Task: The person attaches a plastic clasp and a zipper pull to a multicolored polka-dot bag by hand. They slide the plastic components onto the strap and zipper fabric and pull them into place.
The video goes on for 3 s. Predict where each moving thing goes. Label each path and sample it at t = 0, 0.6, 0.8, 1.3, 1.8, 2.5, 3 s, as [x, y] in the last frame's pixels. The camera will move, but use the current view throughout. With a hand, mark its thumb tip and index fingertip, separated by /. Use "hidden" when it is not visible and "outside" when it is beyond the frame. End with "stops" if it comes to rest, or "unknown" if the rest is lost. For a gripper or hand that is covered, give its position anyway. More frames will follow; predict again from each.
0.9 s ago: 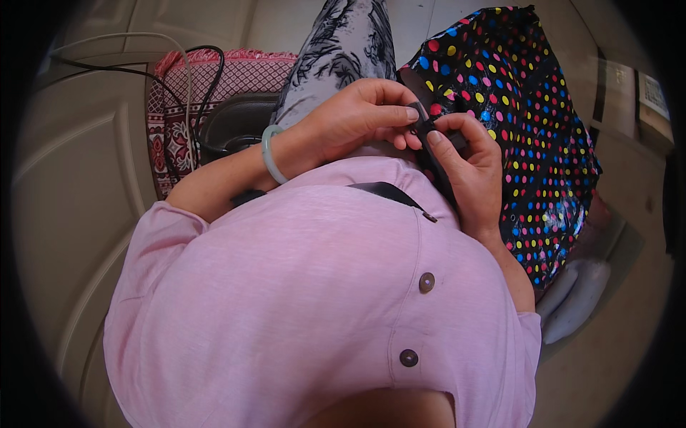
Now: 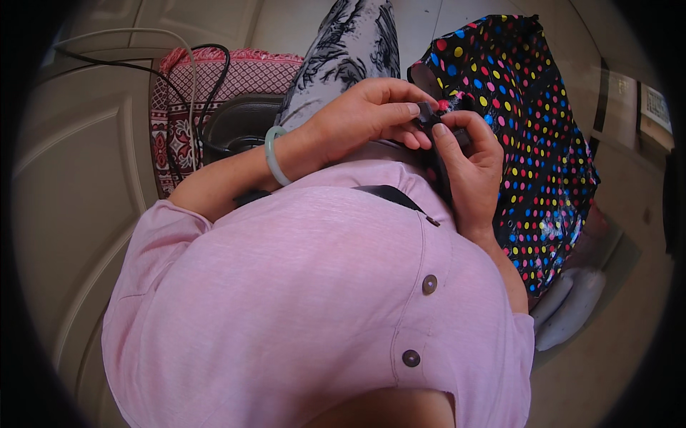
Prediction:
multicolored polka-dot bag: [517, 139] [521, 131] [521, 141] [538, 241] [527, 349] [545, 315] [569, 380]
black plastic clasp: [429, 121] [436, 116] [459, 130] [506, 285] [498, 372] [546, 363] [559, 424]
left hand: [419, 108]/[433, 112] [411, 88]/[416, 73] [427, 112]/[442, 99] [505, 170]/[539, 175] [526, 336]/[544, 332] [566, 312]/[571, 300] [591, 411]/[599, 396]
right hand: [437, 127]/[439, 125] [438, 123]/[440, 124] [461, 138]/[461, 138] [502, 290]/[508, 282] [493, 376]/[499, 372] [542, 371]/[552, 359] outside/[564, 420]

